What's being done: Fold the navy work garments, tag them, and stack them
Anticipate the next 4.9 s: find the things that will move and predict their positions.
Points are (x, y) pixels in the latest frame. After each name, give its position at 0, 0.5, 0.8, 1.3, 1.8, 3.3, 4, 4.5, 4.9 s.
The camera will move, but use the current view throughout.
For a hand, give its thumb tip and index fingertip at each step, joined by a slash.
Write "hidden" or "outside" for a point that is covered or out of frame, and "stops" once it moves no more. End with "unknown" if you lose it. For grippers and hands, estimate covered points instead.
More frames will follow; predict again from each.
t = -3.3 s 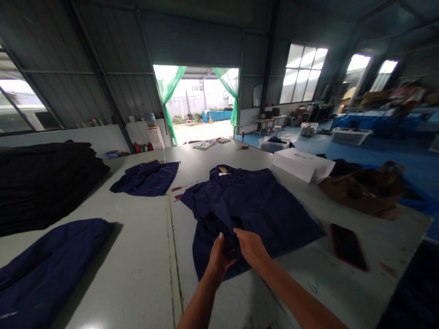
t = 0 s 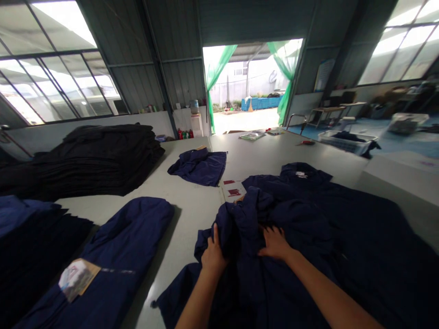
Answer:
navy work jacket with hang tags: (244, 265) (234, 269) (226, 202) (226, 275) (228, 284) (236, 279) (238, 293) (231, 276) (238, 284)
left hand: (228, 261)/(215, 225) (189, 244)/(194, 230) (166, 215)/(150, 198) (155, 293)/(166, 292) outside outside/(214, 304) (187, 269)/(181, 264) (185, 270)/(184, 242) outside
right hand: (262, 253)/(258, 224) (268, 222)/(258, 218) (284, 180)/(282, 170) (285, 296)/(280, 303) outside (277, 304)/(276, 274) (244, 249)/(245, 224) (245, 235)/(242, 213) outside/(254, 327)

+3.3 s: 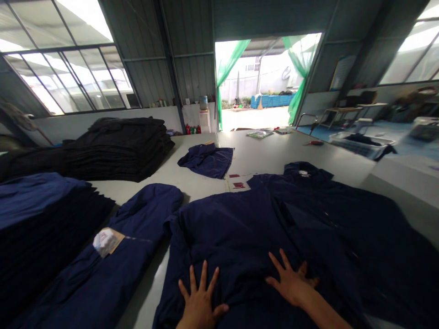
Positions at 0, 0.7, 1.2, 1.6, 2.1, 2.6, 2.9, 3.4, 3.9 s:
navy work jacket with hang tags: (237, 254) (238, 265) (233, 252) (238, 258) (231, 267) (235, 267) (235, 267) (242, 282) (239, 287)
left hand: (224, 312)/(217, 271) (196, 242)/(190, 239) (194, 242)/(194, 221) (197, 324)/(193, 313) (191, 296)/(184, 271) (206, 271)/(198, 249) (199, 312)/(200, 280) outside/(201, 300) outside/(176, 317)
right hand: (271, 277)/(272, 255) (245, 233)/(247, 212) (247, 219)/(245, 202) (257, 298)/(250, 289) (244, 239)/(245, 226) (237, 254)/(236, 238) (260, 286)/(257, 267) outside/(292, 322) (295, 277)/(271, 257)

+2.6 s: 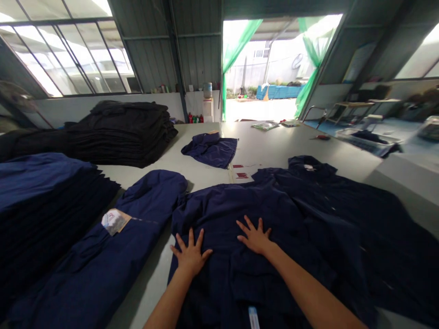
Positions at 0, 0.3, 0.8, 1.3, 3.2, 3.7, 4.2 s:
navy work jacket with hang tags: (237, 247) (237, 247) (244, 263) (241, 267) (232, 254) (226, 240) (222, 238)
left hand: (210, 251)/(203, 231) (204, 285)/(205, 258) (208, 314)/(206, 276) outside/(183, 288) (190, 245)/(185, 228) (182, 217)/(182, 210) (183, 215)/(183, 201)
right hand: (240, 238)/(239, 224) (262, 266)/(259, 250) (301, 318)/(290, 298) (297, 260)/(273, 242) (217, 236)/(216, 219) (212, 204)/(211, 200) (209, 212)/(204, 197)

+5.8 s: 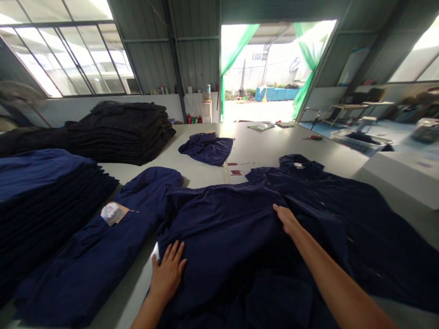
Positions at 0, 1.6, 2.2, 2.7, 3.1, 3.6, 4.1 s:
navy work jacket with hang tags: (230, 247) (249, 261) (251, 260) (239, 258) (237, 258) (236, 259) (236, 266)
left hand: (183, 259)/(183, 244) outside (245, 230)/(248, 229) (209, 251)/(203, 239) (188, 261)/(190, 257) (191, 260)/(185, 245) (217, 286)/(214, 265)
right hand: (269, 206)/(268, 207) (318, 234)/(319, 216) (282, 289)/(262, 273) (285, 247)/(271, 242) (284, 223)/(281, 223) (284, 239)/(281, 231) (270, 264)/(264, 243)

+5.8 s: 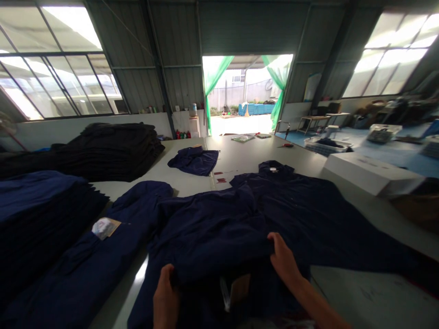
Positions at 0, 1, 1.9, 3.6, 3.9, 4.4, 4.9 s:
left hand: (170, 285)/(175, 267) (197, 311)/(204, 271) (204, 262)/(200, 242) (176, 289)/(189, 265) (176, 289)/(189, 267) (177, 284)/(188, 266) (175, 284)/(187, 265)
right hand: (277, 256)/(264, 240) (262, 278)/(244, 253) (225, 245)/(220, 230) (241, 299)/(223, 270) (225, 294)/(219, 277) (224, 270)/(218, 269) (237, 302)/(227, 315)

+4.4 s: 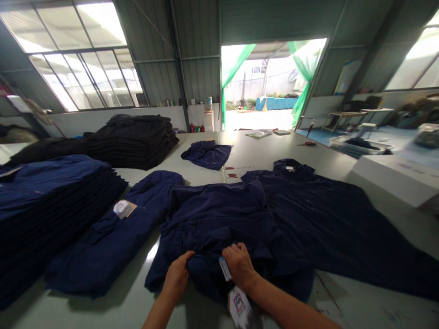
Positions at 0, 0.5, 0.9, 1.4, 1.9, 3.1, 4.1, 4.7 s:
navy work jacket with hang tags: (223, 239) (224, 241) (222, 242) (219, 247) (214, 254) (209, 237) (211, 237) (203, 241)
right hand: (229, 262)/(224, 260) (240, 294)/(229, 304) (272, 316)/(240, 266) unknown

